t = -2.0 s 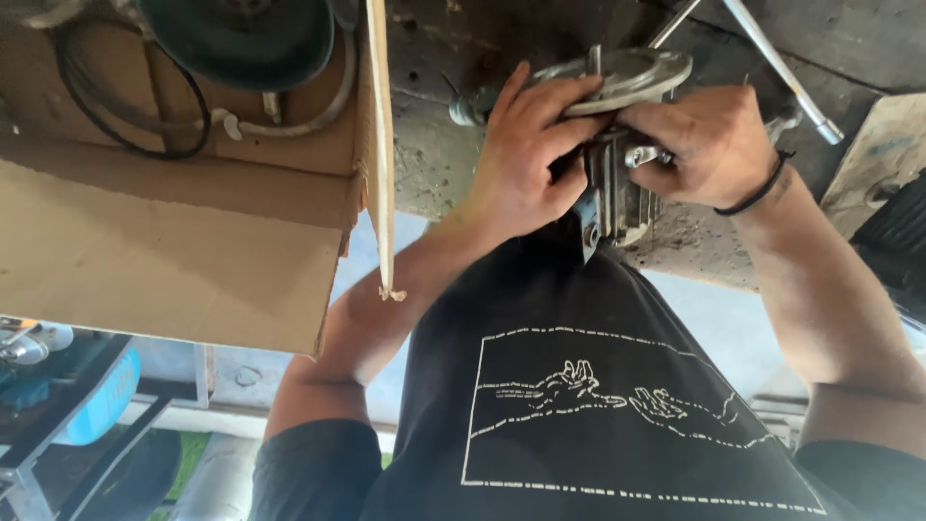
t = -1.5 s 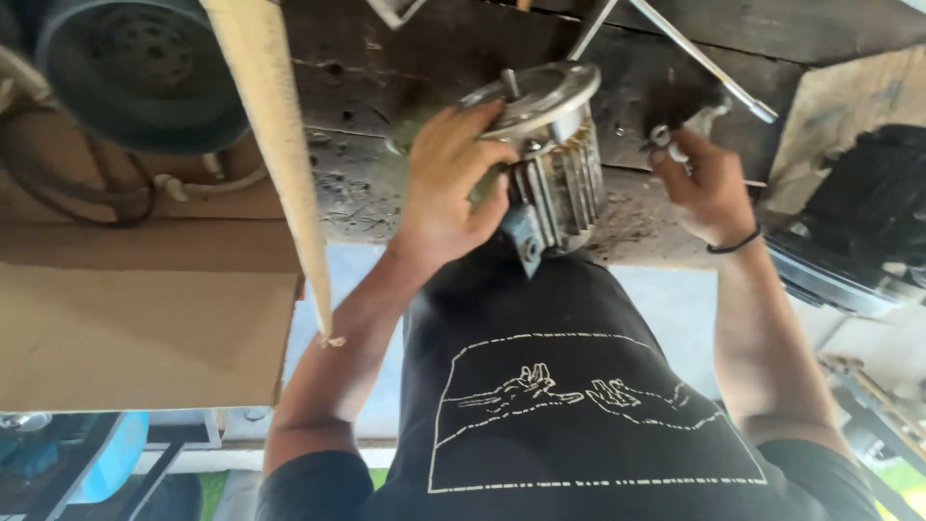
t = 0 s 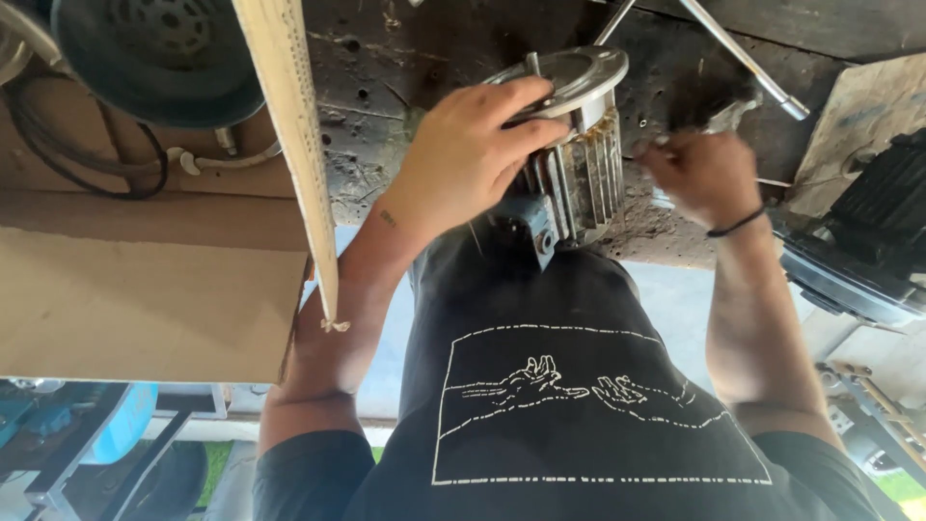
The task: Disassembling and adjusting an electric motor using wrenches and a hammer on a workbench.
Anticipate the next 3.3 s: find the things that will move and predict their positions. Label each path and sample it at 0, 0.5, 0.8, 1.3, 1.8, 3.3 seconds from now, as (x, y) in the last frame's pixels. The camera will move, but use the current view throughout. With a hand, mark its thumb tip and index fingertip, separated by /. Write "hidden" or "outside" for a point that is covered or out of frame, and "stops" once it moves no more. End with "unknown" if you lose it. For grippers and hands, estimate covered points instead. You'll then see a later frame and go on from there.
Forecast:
finned electric motor: (569, 156) (573, 162) (572, 167) (559, 169) (551, 166) (565, 165)
small combination wrench: (658, 153) (671, 165) (664, 189) (599, 173) (593, 173) (715, 180)
left hand: (528, 142)/(561, 125) (523, 105)/(558, 120) (515, 114)/(557, 122) (522, 146)/(544, 122) (527, 150)/(551, 120) (525, 142)/(556, 129)
right hand: (651, 138)/(659, 173) (680, 148)/(669, 174) (696, 213)/(678, 170) (605, 191)/(617, 163) (592, 193)/(608, 161) (737, 157)/(699, 181)

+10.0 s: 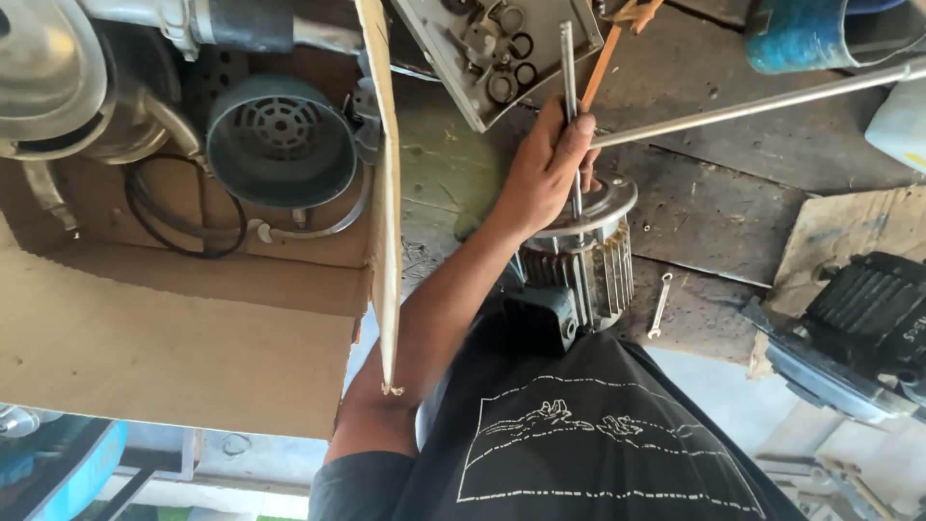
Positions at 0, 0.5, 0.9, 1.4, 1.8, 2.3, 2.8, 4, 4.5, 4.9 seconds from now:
long T-handle socket wrench: (731, 113) (690, 104) (537, 150) (778, 278) (407, 250) (442, 201) (447, 183) (519, 291) stops
claw hammer with yellow handle: hidden (864, 38) (708, 293) (693, 271) (652, 264) (653, 259) (710, 303) (710, 303) hidden hidden
left hand: (586, 125)/(596, 132) (572, 119)/(572, 128) (581, 82)/(574, 116) (669, 368)/(661, 339) (428, 415)/(433, 393) (417, 325)/(424, 316) (428, 282)/(415, 297) (613, 422)/(628, 413) (575, 241)/(591, 238) (572, 228)/(576, 224)

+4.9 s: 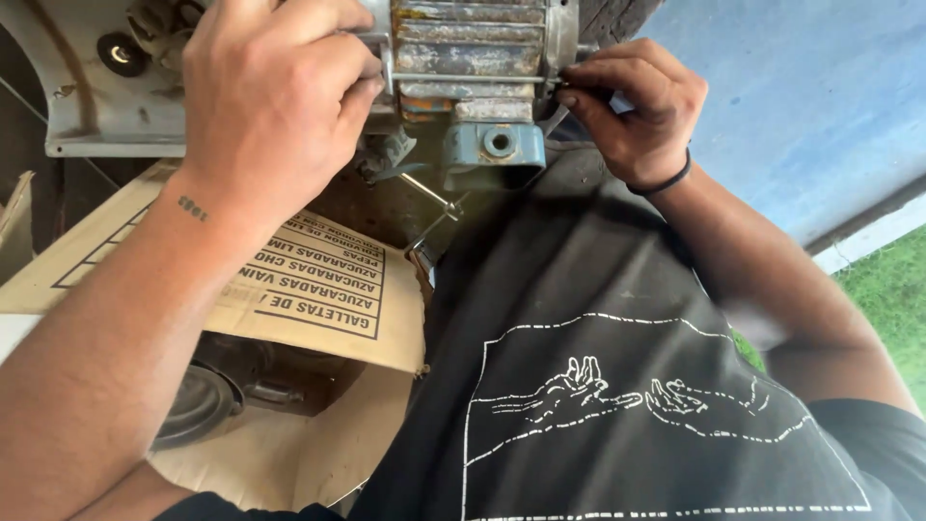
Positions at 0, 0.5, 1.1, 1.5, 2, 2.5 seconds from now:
left hand: (369, 66)/(353, 68) (367, 81)/(356, 79) stops

